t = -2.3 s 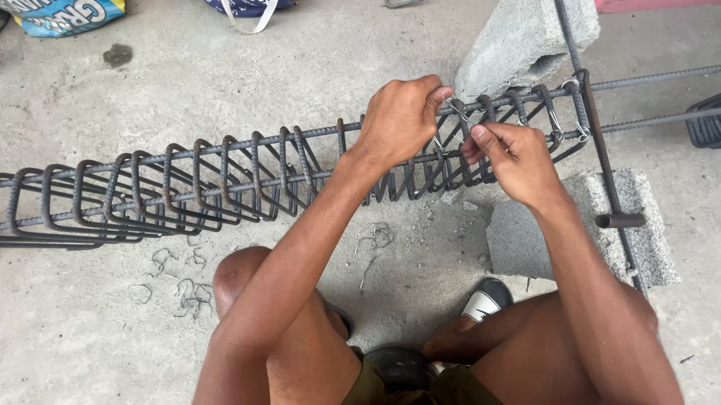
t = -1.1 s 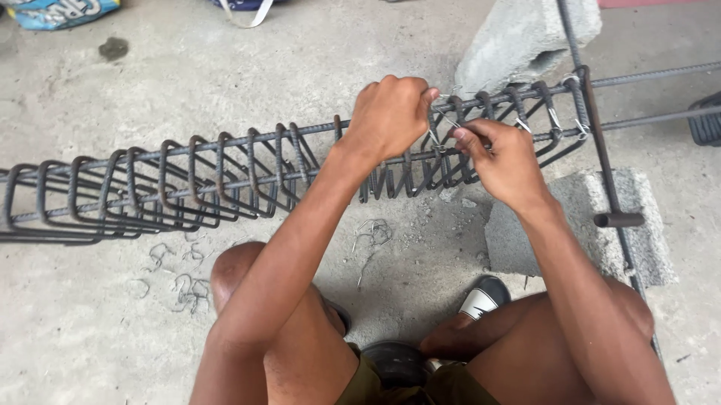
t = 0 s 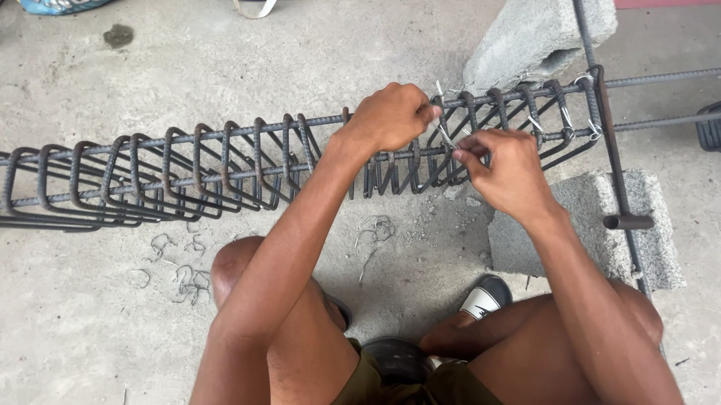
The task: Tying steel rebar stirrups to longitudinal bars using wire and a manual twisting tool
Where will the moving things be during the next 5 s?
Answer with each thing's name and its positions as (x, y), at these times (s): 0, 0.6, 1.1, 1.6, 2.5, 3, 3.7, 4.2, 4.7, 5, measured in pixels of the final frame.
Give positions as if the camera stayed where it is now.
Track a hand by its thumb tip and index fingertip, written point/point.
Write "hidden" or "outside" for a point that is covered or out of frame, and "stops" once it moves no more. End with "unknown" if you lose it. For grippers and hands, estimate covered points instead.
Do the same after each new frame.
T-handled steel hook twisting tool: (612, 151) (612, 151) (612, 151) (612, 151) (612, 151) (612, 151) (612, 151) (631, 148) (456, 290) (438, 263)
looped silver tie wire: (452, 144) (452, 180) (431, 176) (432, 178) (434, 172) (442, 159) (434, 152) hidden hidden hidden
left hand: (430, 114)/(419, 134) (396, 133)/(382, 131) (395, 146)/(389, 151) (406, 135)/(401, 138) (407, 161)/(406, 157) (440, 173)/(406, 149) (419, 149)/(401, 166) (410, 148)/(395, 151) (415, 156)/(411, 155) (423, 153)/(418, 144)
right hand: (460, 152)/(457, 151) (465, 192)/(461, 187) (439, 181)/(436, 177) (438, 182)/(431, 194) (443, 174)/(436, 194) (471, 158)/(466, 180) (634, 171)/(632, 165) (636, 174)/(633, 176) (467, 317)/(453, 325) (446, 294)/(437, 308)

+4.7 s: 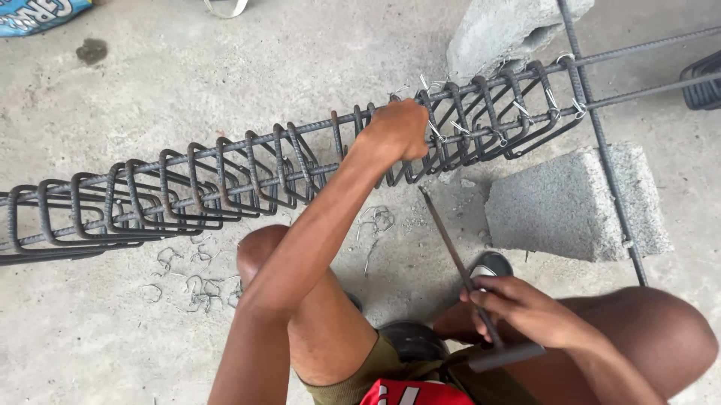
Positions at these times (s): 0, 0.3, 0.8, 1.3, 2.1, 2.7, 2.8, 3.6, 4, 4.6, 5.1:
T-handled steel hook twisting tool: (463, 273) (443, 250) (451, 233) (427, 228) (431, 227) (405, 233) (413, 230) (427, 234) (432, 237) (443, 237) (435, 237)
left hand: (408, 149)/(404, 149) (415, 145)/(409, 136) (413, 147)/(411, 149) (414, 143)/(410, 148) (410, 147)/(404, 146) (402, 149)/(405, 143) (403, 149)/(406, 142) (410, 141)/(411, 132) (412, 141)/(411, 131) (425, 147)/(421, 139) (420, 141)/(421, 137)
right hand: (475, 297)/(463, 305) (453, 278)/(447, 292) (475, 273)/(479, 264) (434, 266)/(439, 248) (447, 259)/(446, 245) (405, 283)/(405, 262) (418, 275)/(420, 252) (433, 274)/(435, 260) (434, 277)/(430, 263) (446, 272)/(447, 258) (434, 275)/(427, 263)

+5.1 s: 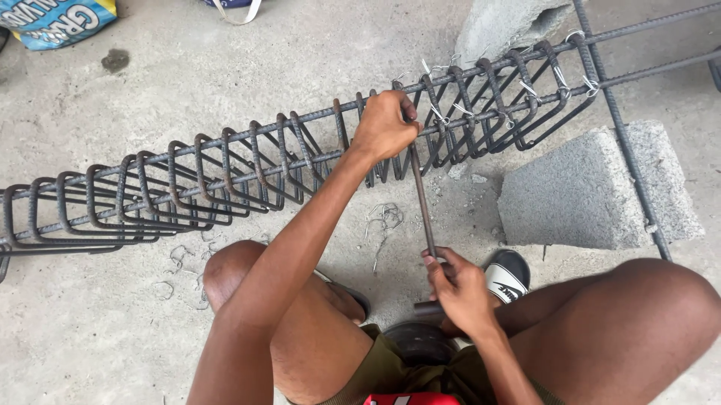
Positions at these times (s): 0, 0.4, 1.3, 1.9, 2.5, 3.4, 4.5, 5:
T-handled steel hook twisting tool: (427, 225) (412, 232) (412, 227) (401, 279) (415, 269) (437, 255) (486, 203) (483, 201)
left hand: (413, 128)/(414, 123) (402, 124)/(407, 120) (395, 129)/(400, 128) (396, 129)/(398, 125) (398, 134)/(394, 130) (400, 150)/(398, 130) (399, 130)/(406, 129) (418, 134)/(409, 126)
right hand: (430, 267)/(423, 254) (415, 259)/(407, 260) (411, 258)/(405, 265) (411, 309)/(406, 309) unknown

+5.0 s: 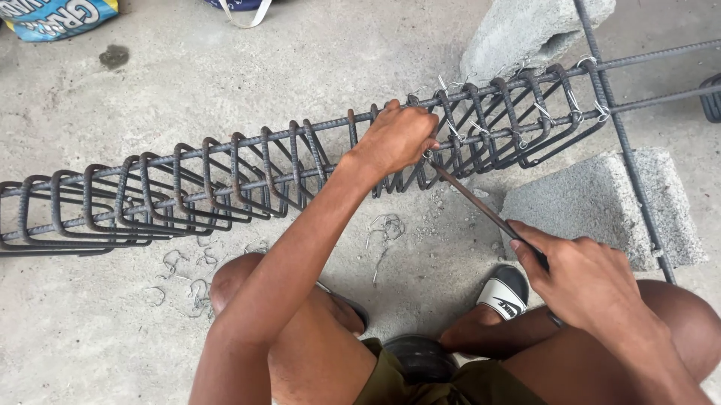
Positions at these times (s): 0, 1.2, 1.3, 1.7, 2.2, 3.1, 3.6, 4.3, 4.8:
T-handled steel hook twisting tool: (498, 220) (469, 238) (467, 237) (460, 236) (473, 226) (485, 241) (469, 243) (416, 171) (417, 175)
left hand: (432, 149)/(423, 141) (435, 146)/(423, 135) (435, 141)/(425, 131) (424, 136)/(422, 120) (425, 139)/(421, 137) (427, 158)/(425, 136) (432, 143)/(413, 111) (383, 72)/(377, 60) (379, 74)/(374, 64)
right hand: (524, 250)/(519, 230) (487, 265)/(467, 252) (485, 265)/(465, 252) (480, 264)/(456, 253) (500, 260)/(479, 246) (512, 257)/(502, 254) (486, 282)/(478, 259) (419, 206)/(424, 195) (427, 208)/(430, 197)

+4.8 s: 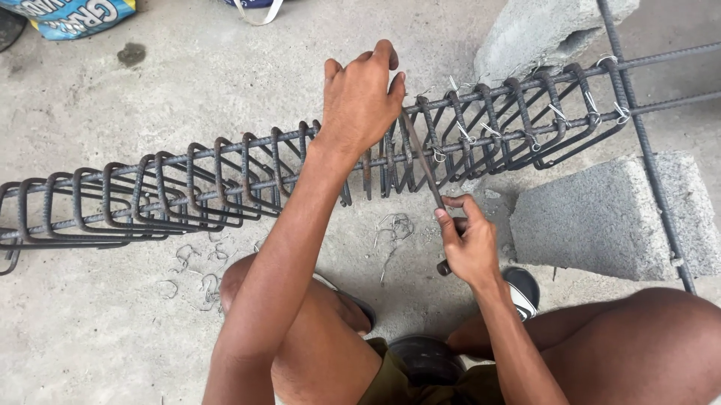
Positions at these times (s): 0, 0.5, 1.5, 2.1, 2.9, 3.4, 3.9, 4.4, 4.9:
T-handled steel hook twisting tool: (429, 180) (453, 151) (456, 141) (453, 141) (454, 146) (461, 146) (430, 176) (437, 184) (468, 198)
left hand: (392, 77)/(387, 66) (385, 77)/(382, 68) (385, 80)/(381, 71) (386, 80)/(381, 73) (384, 81)/(380, 75) (382, 83)/(378, 77) (381, 83)/(376, 77) (379, 86)/(373, 78) (401, 114)/(385, 94)
right hand: (439, 213)/(442, 202) (462, 177)/(462, 169) (462, 175)/(463, 165) (462, 174)/(461, 165) (463, 176)/(462, 166) (463, 184)/(466, 174) (439, 217)/(441, 206) (443, 217)/(444, 207) (473, 233)/(478, 222)

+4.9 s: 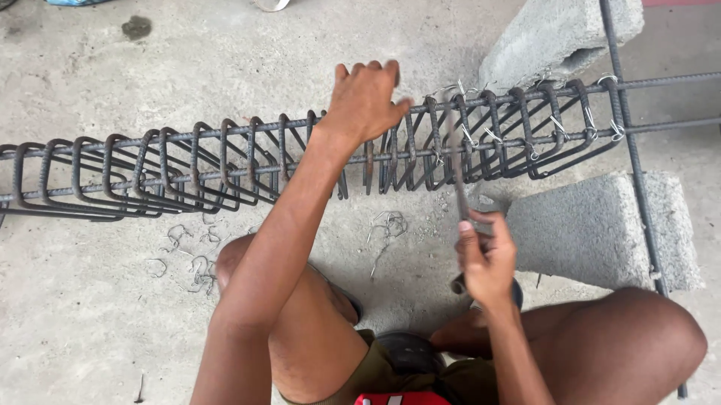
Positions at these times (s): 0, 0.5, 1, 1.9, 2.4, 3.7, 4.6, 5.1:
T-handled steel hook twisting tool: (460, 194) (470, 220) (522, 224) (465, 216) (423, 172) (386, 162) (427, 164) (443, 155)
long bent piece of tie wire: (377, 256) (377, 256) (377, 256) (378, 252) (378, 250) (381, 235) (388, 234) (387, 233)
left hand: (403, 107)/(390, 86) (389, 141)/(382, 94) (415, 205)/(407, 202) (403, 243)/(403, 237) (402, 252)/(404, 240) (411, 250)/(412, 243) stops
right hand: (461, 227)/(467, 218) (475, 261)/(480, 254) (528, 267)/(529, 254) (471, 242)/(469, 233) (427, 202)/(427, 196) (391, 189)/(389, 183) (428, 194)/(428, 187) (441, 187)/(443, 179)

